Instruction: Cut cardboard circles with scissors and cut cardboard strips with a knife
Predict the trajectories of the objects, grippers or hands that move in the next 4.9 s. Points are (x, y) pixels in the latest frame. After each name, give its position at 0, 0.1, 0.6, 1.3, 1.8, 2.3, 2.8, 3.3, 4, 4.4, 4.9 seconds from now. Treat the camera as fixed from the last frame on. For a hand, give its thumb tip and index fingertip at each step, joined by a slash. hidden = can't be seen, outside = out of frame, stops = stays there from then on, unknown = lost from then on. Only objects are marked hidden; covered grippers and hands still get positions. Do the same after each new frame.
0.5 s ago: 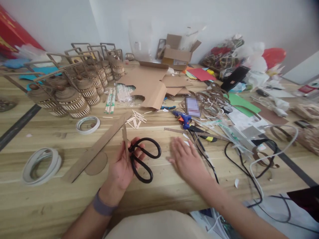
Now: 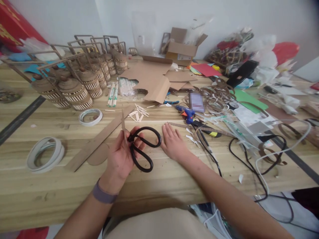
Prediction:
black-handled scissors: (141, 145) (142, 145) (156, 160) (179, 137) (170, 139) (169, 143) (174, 138) (172, 141) (168, 154) stops
cardboard piece with a drawn circle: (124, 129) (127, 128) (152, 139) (153, 145) (148, 149) (143, 141) (154, 158) (149, 147) (143, 145) stops
left hand: (126, 128)/(127, 137) (129, 129)/(131, 137) (148, 135)/(152, 138) (149, 136)/(150, 142) (154, 145)/(153, 139) (148, 137)/(147, 131) (148, 149)/(152, 157) (151, 146)/(151, 149) (149, 139)/(150, 133) stops
right hand: (157, 139)/(160, 127) (166, 145)/(168, 133) (161, 148)/(153, 152) (170, 134)/(167, 128) (158, 140)/(160, 131) (163, 144)/(158, 136) (162, 145)/(162, 132) (161, 144)/(159, 133) (163, 154)/(157, 155) (162, 153)/(159, 158) (165, 153)/(159, 161)

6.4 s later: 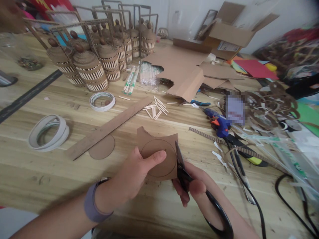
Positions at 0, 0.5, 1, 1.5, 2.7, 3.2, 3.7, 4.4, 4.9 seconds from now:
right hand: (200, 187)/(175, 187) (197, 186)/(176, 190) (197, 185)/(175, 188) (194, 184)/(178, 191) (191, 185)/(184, 199) (191, 185)/(186, 199) (189, 185)/(179, 196) (189, 185)/(181, 197) (188, 183)/(181, 196)

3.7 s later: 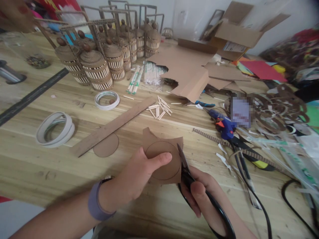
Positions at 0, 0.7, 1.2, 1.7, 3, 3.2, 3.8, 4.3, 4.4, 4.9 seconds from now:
cardboard piece with a drawn circle: (163, 159) (163, 159) (163, 159) (163, 159) (163, 160) (163, 160) (161, 160) (163, 165) stops
left hand: (172, 152)/(170, 136) (174, 151)/(170, 135) (174, 152)/(170, 136) (172, 153)/(170, 139) (174, 151)/(168, 137) (173, 151)/(168, 137) (173, 148)/(168, 135) (175, 155)/(175, 142) (175, 155)/(175, 141) (176, 156)/(176, 143)
right hand: (195, 186)/(183, 197) (195, 186)/(185, 198) (194, 184)/(185, 197) (192, 184)/(183, 196) (187, 180)/(180, 191) (187, 181)/(180, 192) (183, 185)/(180, 190) (188, 191)/(178, 189) (190, 190)/(178, 189) (187, 187)/(182, 192)

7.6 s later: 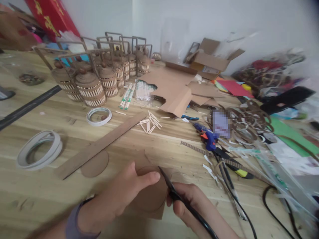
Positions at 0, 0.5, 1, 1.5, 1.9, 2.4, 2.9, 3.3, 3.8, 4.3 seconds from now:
left hand: (160, 171)/(156, 161) (157, 170)/(153, 163) (156, 171)/(151, 164) (164, 174)/(163, 158) (164, 175)/(165, 160) (164, 176)/(165, 159) (163, 175)/(164, 159) (163, 176)/(165, 159) (163, 171)/(164, 161) (162, 173)/(165, 162)
right hand: (174, 207)/(174, 211) (174, 220)/(177, 211) (180, 222)/(178, 214) (173, 205)/(176, 213) (172, 203)/(176, 212) (173, 205)/(176, 213) (172, 205)/(179, 214) (170, 206)/(180, 215) (166, 205)/(174, 212) (168, 207)/(174, 213)

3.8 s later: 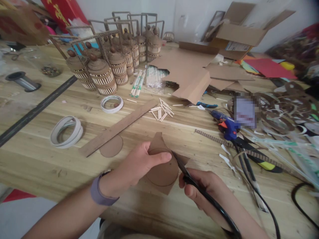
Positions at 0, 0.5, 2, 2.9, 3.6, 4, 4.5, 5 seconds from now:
black-handled scissors: (196, 185) (197, 186) (196, 187) (198, 190) (197, 184) (199, 187) (203, 189) (211, 177)
cardboard piece with a drawn circle: (162, 166) (162, 168) (161, 172) (161, 175) (163, 165) (163, 167) (163, 159) (169, 172)
left hand: (176, 155)/(177, 147) (175, 158)/(178, 148) (175, 162)/(177, 150) (176, 169)/(181, 158) (175, 156)/(174, 155) (176, 158)/(172, 160) (170, 146)/(169, 145) (183, 160)/(181, 159)
right hand: (180, 186)/(186, 195) (181, 188)/(186, 196) (182, 192)/(187, 197) (184, 197)/(190, 199) (180, 186)/(188, 192) (187, 192)/(185, 193) (193, 192)/(186, 192) (189, 165)/(191, 171)

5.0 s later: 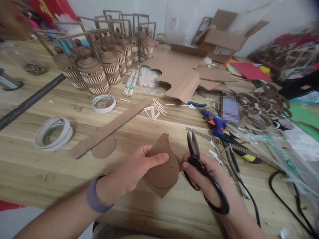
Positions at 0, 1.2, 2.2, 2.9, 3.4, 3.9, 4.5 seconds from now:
black-handled scissors: (200, 170) (191, 178) stops
cardboard piece with a drawn circle: (162, 168) (157, 161) (159, 168) stops
left hand: (174, 156)/(173, 155) (168, 151)/(166, 153) (171, 157)/(170, 158) (170, 158)/(169, 160) stops
right hand: (181, 160)/(182, 166) (188, 185)/(176, 180) (189, 188)/(179, 183) (189, 186)/(182, 186) (188, 186)/(180, 186) (187, 186)/(179, 186) (186, 186)/(177, 186)

